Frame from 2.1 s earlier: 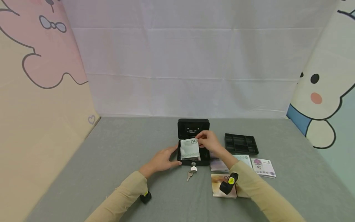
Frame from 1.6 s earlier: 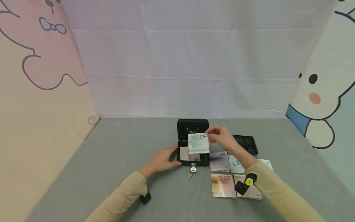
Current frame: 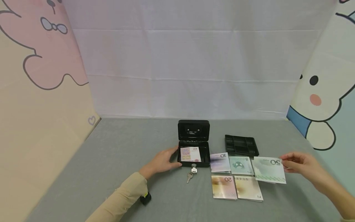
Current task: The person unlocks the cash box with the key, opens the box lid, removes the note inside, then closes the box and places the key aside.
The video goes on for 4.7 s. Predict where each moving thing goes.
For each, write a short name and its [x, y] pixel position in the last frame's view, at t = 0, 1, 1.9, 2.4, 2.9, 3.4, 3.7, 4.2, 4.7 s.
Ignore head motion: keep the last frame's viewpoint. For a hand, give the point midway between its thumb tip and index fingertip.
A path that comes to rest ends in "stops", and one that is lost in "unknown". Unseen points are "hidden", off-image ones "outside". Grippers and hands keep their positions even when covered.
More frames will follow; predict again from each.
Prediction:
green 50 banknote: [270, 170] [274, 188] stops
right hand: [279, 161] [281, 178] [276, 159] [234, 145] [202, 147] [193, 150] [193, 151] [193, 150] [195, 146]

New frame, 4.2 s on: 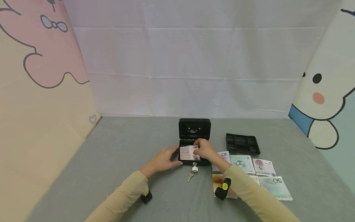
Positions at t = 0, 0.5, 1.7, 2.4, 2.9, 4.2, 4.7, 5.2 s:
pink 100 banknote: [190, 153] [190, 152] [209, 144] [231, 170] [237, 201] [229, 211] stops
right hand: [194, 149] [196, 145] [217, 134] [239, 159] [241, 187] [236, 203] [238, 194] [236, 173]

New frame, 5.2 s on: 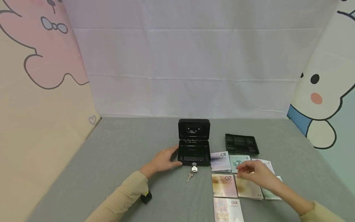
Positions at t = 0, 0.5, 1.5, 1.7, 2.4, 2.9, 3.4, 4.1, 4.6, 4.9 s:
black coin tray: [242, 144] [242, 144] [242, 144] [239, 144] [239, 144] [236, 138] [224, 137] [202, 144] [193, 148] [192, 150]
right hand: [235, 173] [236, 155] [239, 145] [240, 146] [240, 146] [238, 141] [225, 140] [204, 146] [193, 149] [192, 150]

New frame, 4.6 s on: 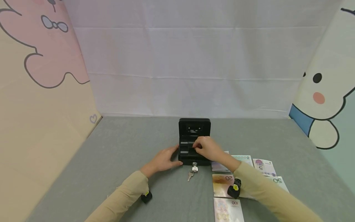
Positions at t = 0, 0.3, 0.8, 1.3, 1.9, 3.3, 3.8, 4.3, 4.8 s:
right hand: [193, 148] [193, 150] [193, 151] [193, 151] [195, 147] [211, 127] [208, 124] [209, 122] [209, 126]

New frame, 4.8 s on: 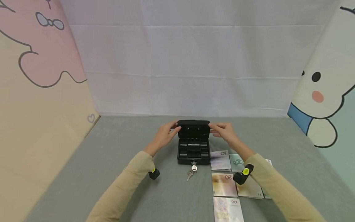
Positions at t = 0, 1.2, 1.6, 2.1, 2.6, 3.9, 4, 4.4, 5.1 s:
black metal cash box: [194, 142] [193, 148] stops
left hand: [179, 124] [178, 144] [178, 151] stops
right hand: [208, 125] [208, 146] [207, 151] [207, 154] [207, 154] [195, 171] stops

